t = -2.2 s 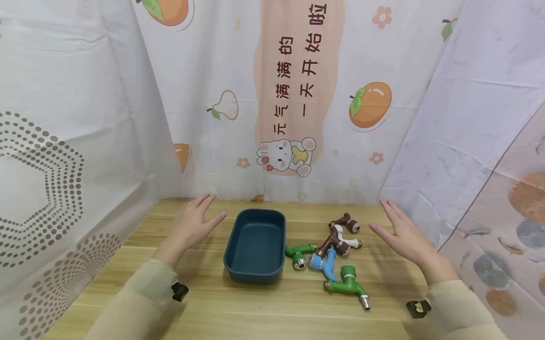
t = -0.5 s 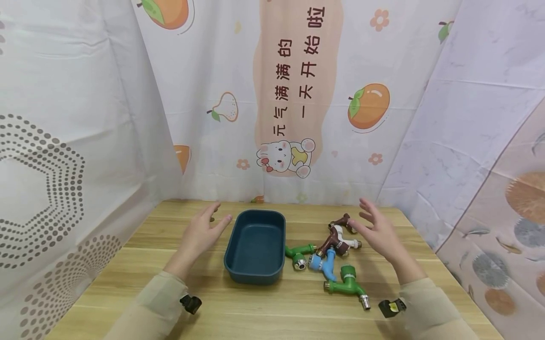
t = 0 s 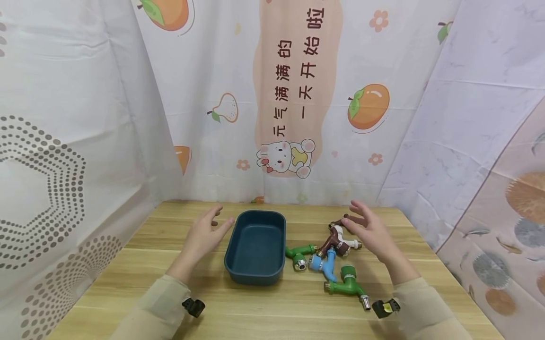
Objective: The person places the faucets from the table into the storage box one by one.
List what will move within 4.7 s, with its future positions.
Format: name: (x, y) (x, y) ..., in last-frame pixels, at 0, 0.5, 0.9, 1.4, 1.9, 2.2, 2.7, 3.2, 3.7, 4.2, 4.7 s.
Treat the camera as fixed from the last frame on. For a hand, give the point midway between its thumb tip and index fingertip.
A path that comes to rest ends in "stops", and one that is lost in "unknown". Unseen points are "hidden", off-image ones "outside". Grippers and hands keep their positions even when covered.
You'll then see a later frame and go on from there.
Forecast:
left hand: (225, 214) (226, 216) (226, 217) (228, 220) (228, 223) (227, 226) (227, 230) (228, 233) (227, 236) (228, 239) (229, 240)
right hand: (347, 212) (337, 213) (332, 214) (323, 217) (315, 219) (310, 220) (306, 222) (302, 224) (297, 227) (293, 230) (289, 231)

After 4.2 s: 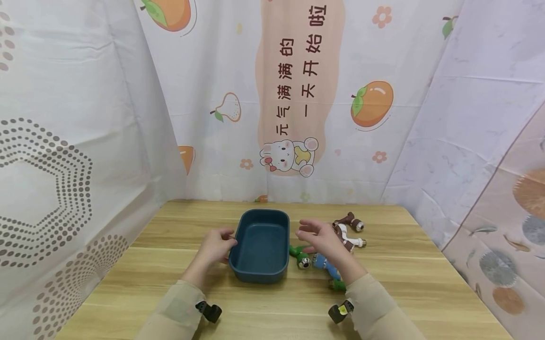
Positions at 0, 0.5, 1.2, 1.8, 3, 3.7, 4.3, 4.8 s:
right hand: (296, 228) (292, 230) (296, 228) (310, 224) (339, 229) (349, 239) (347, 252) (347, 257)

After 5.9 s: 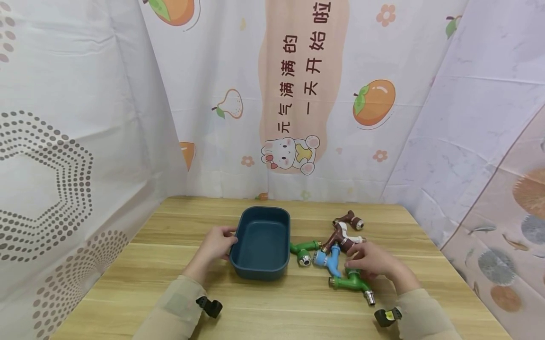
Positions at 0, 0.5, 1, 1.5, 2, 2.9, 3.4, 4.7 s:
green plastic faucet: (353, 281) (354, 282) (353, 281) (355, 278) (354, 264) (356, 248) (353, 249) (328, 230)
right hand: (346, 266) (347, 270) (346, 268) (347, 263) (350, 249) (358, 233) (353, 232) (329, 216)

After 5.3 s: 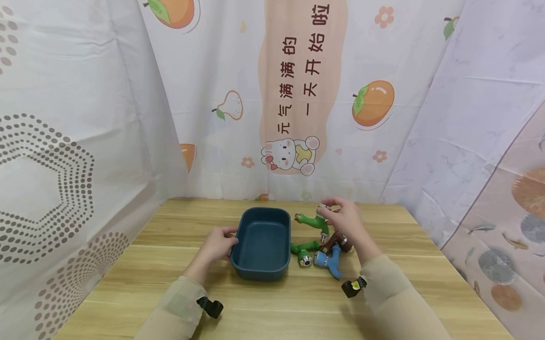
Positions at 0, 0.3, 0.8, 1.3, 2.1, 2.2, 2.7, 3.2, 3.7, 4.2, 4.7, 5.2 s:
green plastic faucet: (317, 221) (313, 218) (306, 212) (295, 207) (281, 205) (280, 205) (277, 210) (275, 216) (275, 220) (273, 225) (265, 231) (265, 231)
right hand: (318, 207) (316, 204) (309, 198) (298, 194) (282, 192) (281, 192) (276, 196) (274, 202) (273, 207) (270, 212) stops

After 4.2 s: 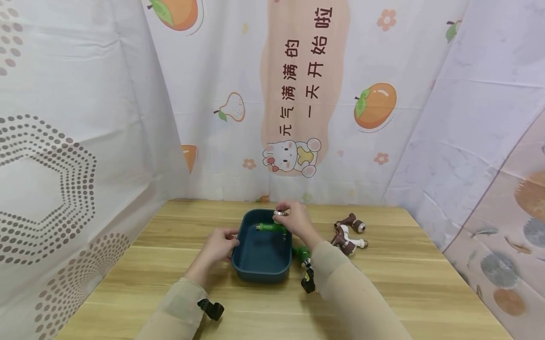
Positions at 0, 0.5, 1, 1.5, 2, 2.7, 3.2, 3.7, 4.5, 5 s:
green plastic faucet: (275, 227) (266, 233) stops
right hand: (272, 214) (272, 216) (272, 216) (272, 213) (276, 210) (286, 211) (293, 212) (302, 216) (315, 222) (320, 226)

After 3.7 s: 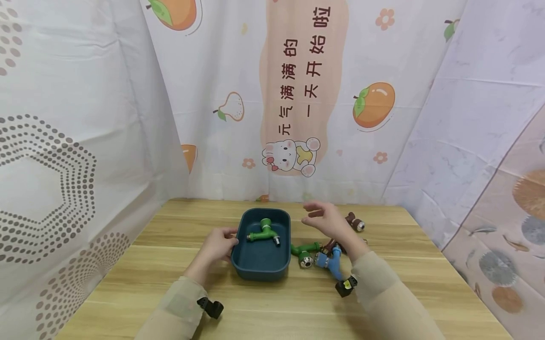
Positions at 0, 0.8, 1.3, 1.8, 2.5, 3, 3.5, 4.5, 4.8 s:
right hand: (301, 215) (314, 220) (319, 225) (324, 229) (328, 238) (332, 242) (341, 242) (347, 244) (347, 245)

